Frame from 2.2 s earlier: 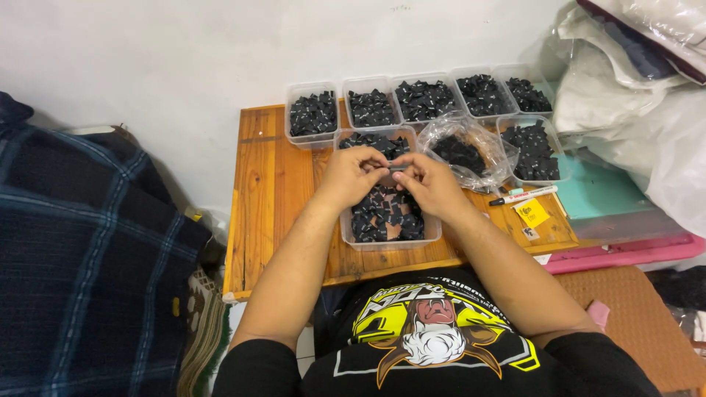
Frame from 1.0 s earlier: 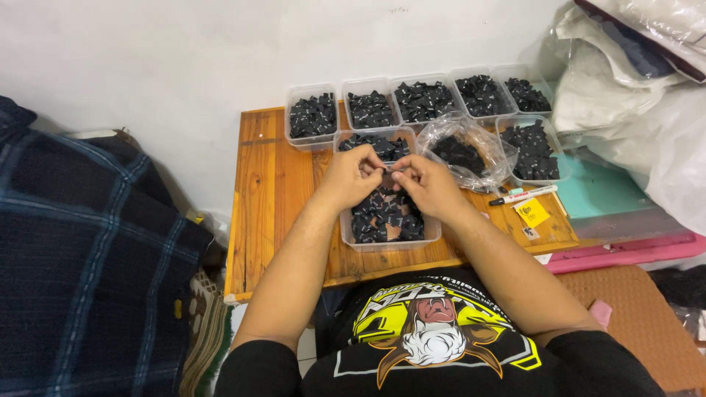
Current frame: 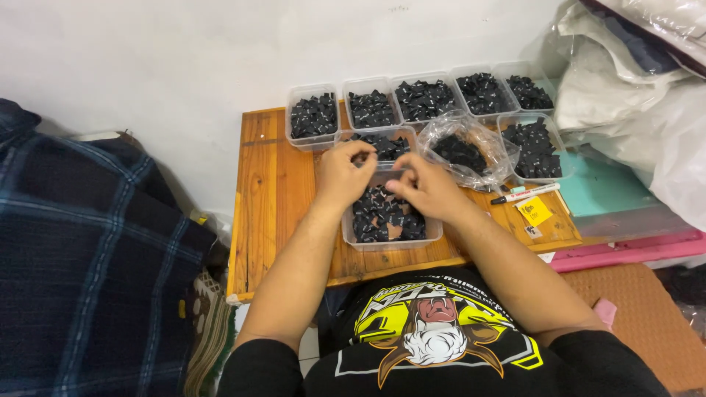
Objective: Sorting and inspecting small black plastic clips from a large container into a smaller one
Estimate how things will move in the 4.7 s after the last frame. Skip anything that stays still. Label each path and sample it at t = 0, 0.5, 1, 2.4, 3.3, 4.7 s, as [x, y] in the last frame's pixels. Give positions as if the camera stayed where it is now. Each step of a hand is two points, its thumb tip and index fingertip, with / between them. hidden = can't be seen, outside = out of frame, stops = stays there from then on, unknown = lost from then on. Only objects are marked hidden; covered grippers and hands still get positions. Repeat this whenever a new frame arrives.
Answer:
small black plastic clip: hidden hidden [394, 178] [388, 167] [369, 150] hidden
left hand: [376, 159]/[376, 155] [363, 154]/[368, 133] [389, 183]/[397, 167] [383, 170]/[386, 163] [368, 155]/[371, 148] [383, 167]/[391, 161]
right hand: [389, 186]/[393, 169] [398, 226]/[401, 210] [396, 191]/[393, 182] [391, 196]/[392, 176] [399, 214]/[400, 206] [394, 185]/[397, 185]

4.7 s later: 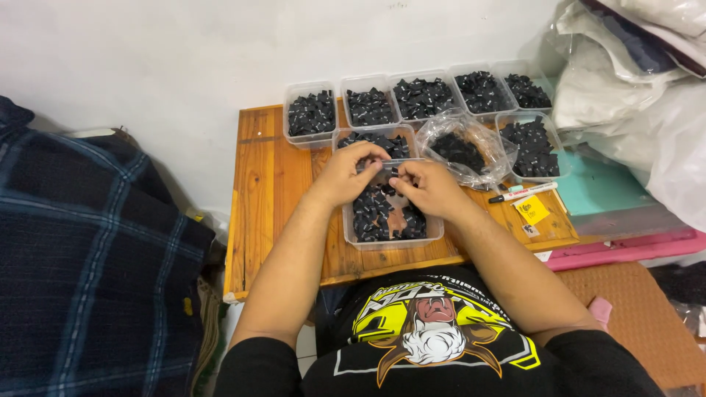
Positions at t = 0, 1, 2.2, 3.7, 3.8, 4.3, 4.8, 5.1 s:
small black plastic clip: [392, 173] [392, 169] [392, 177] [389, 180] [390, 180] [373, 159] [364, 143] [367, 141]
left hand: [382, 164]/[389, 158] [386, 168]/[387, 162] [390, 178]/[390, 172] [383, 188]/[389, 177] [386, 185]/[389, 176] [379, 159]/[379, 156] [364, 144]/[366, 141] [363, 146]/[371, 138]
right hand: [393, 182]/[396, 182] [392, 179]/[394, 180] [390, 183]/[394, 185] [392, 188]/[391, 174] [393, 190]/[390, 171] [386, 198]/[391, 184] [386, 215]/[388, 198] [387, 220]/[389, 204]

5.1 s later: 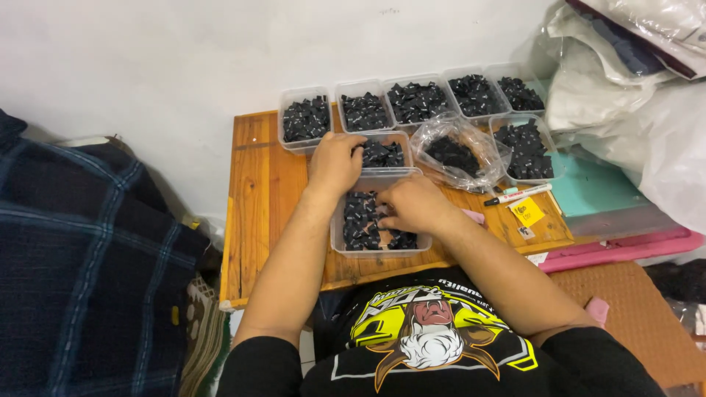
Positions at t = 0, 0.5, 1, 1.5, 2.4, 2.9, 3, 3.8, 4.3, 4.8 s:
left hand: [358, 150]/[365, 143] [370, 195]/[369, 191] [364, 217]/[361, 207] [371, 203]/[379, 197] [356, 177]/[364, 171] [359, 177]/[369, 171] [359, 175]/[367, 171] [357, 176]/[365, 171] [359, 177]/[364, 170] [371, 197]/[381, 183]
right hand: [383, 223]/[384, 207] [388, 231]/[398, 221] [368, 232]/[383, 202] [379, 226]/[390, 217] [358, 228]/[347, 218] [402, 242]/[412, 229] [396, 228]/[402, 218] [359, 241]/[354, 233] [379, 214]/[380, 208] [382, 198]/[384, 193]

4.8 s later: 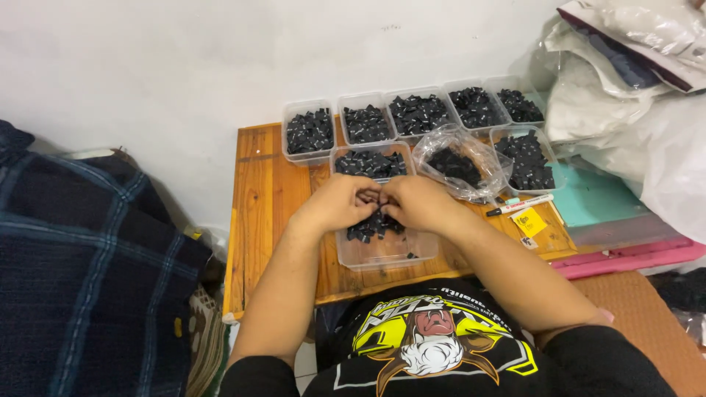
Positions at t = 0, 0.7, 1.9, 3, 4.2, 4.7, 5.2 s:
small black plastic clip: [379, 204] [379, 204] [380, 195] [382, 184] [375, 195] stops
left hand: [375, 208]/[385, 193] [375, 211]/[383, 193] [377, 205]/[380, 190] [376, 184]/[379, 178] [369, 195]/[379, 188] [374, 205]/[379, 191] [374, 206]/[378, 191]
right hand: [386, 209]/[388, 203] [382, 214]/[386, 203] [386, 197]/[387, 192] [382, 196]/[387, 188] [381, 204]/[377, 199] [387, 202]/[384, 187] [381, 201]/[382, 197]

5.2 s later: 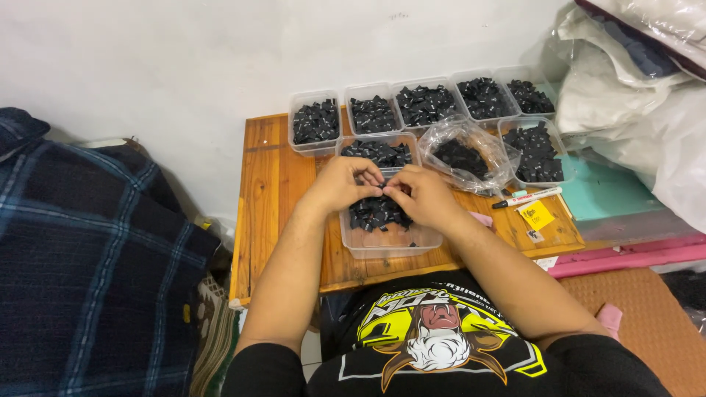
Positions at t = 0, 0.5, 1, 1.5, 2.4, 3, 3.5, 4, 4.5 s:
small black plastic clip: [382, 187] [383, 180] [383, 187] [385, 177] [376, 167] [363, 145] hidden hidden hidden
small black plastic clip: hidden hidden hidden hidden hidden hidden [382, 194] [386, 186] [381, 173]
left hand: [381, 196]/[385, 180] [376, 180]/[382, 171] [384, 190]/[387, 180] [380, 182]/[383, 171] [376, 172]/[376, 163] [363, 148]/[362, 138] [370, 198]/[382, 182] [381, 193]/[385, 187] [377, 176]/[385, 170]
right hand: [388, 191]/[389, 187] [393, 187]/[394, 185] [388, 191]/[388, 185] [391, 184]/[391, 179] [382, 201]/[383, 193] [385, 215]/[388, 201] [388, 198]/[391, 195] [389, 190]/[392, 183] [387, 203]/[394, 200]

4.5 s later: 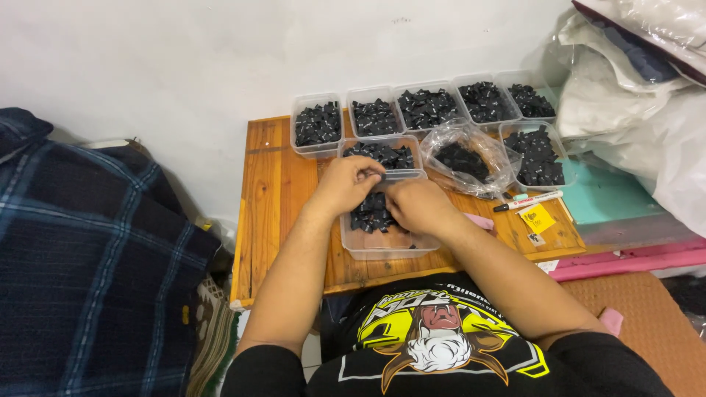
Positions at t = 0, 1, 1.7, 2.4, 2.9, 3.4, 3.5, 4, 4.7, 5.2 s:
small black plastic clip: [383, 175] [381, 172] [359, 146] hidden hidden hidden hidden hidden hidden hidden
left hand: [379, 178]/[386, 172] [382, 173]/[382, 167] [360, 146]/[363, 143] [378, 192]/[381, 181] [378, 196]/[381, 191] [380, 199]/[384, 186] [381, 199]/[383, 187] [382, 196]/[384, 186] stops
right hand: [388, 205]/[395, 202] [388, 202]/[388, 191] [395, 216]/[397, 210] [390, 198]/[392, 191] [392, 195]/[392, 188] [385, 200]/[387, 194] [388, 198]/[388, 194] [395, 198]/[396, 187] [394, 187]/[392, 180] [391, 189]/[389, 179]

